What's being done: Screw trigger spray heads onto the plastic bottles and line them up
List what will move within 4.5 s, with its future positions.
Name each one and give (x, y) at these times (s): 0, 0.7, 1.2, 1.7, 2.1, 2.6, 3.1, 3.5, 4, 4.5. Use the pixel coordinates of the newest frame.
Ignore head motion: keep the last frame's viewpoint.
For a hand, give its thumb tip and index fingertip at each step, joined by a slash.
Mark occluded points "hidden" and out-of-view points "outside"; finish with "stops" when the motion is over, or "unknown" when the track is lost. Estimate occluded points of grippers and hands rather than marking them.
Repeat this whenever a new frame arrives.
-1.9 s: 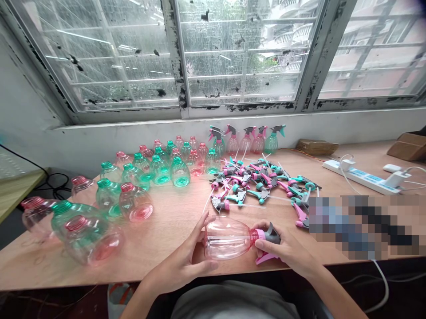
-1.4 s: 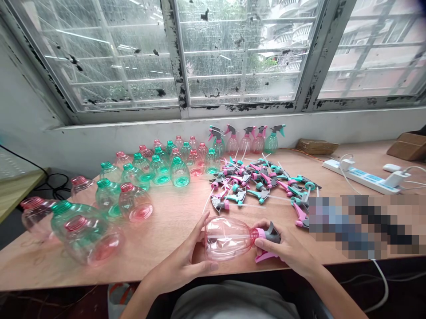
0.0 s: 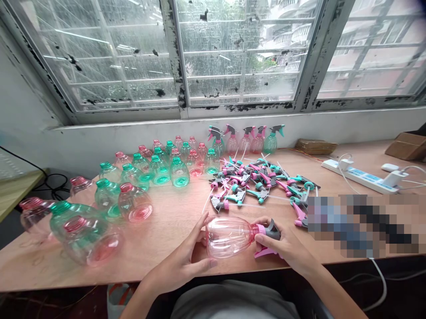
left hand: (214, 261)/(207, 213) (213, 259)/(206, 213) (213, 259)/(209, 215) (211, 252)/(209, 215) (213, 260)/(206, 213) (212, 257)/(205, 212) (213, 257)/(211, 216) (212, 259)/(211, 216) stops
right hand: (254, 235)/(253, 228) (254, 236)/(253, 228) (255, 237)/(254, 228) (254, 241)/(255, 235) (254, 240)/(255, 236) (254, 240)/(255, 237) (253, 240)/(256, 239) (254, 238)/(257, 241) (254, 235)/(258, 243) (254, 235)/(258, 246)

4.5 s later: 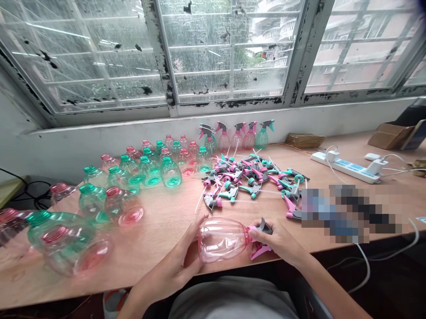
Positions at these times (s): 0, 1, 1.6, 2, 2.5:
pink spray bottle with trigger head: (229, 238) (215, 267) (214, 216) (242, 138) (233, 142)
left hand: (204, 261)/(203, 218) (183, 248)/(195, 223) (168, 219)/(175, 204) (185, 221)/(192, 210) (187, 223)/(198, 224)
right hand: (246, 232)/(251, 242) (233, 294)/(235, 268) (242, 213)/(239, 208) (254, 121)/(253, 122) (233, 132)/(235, 129)

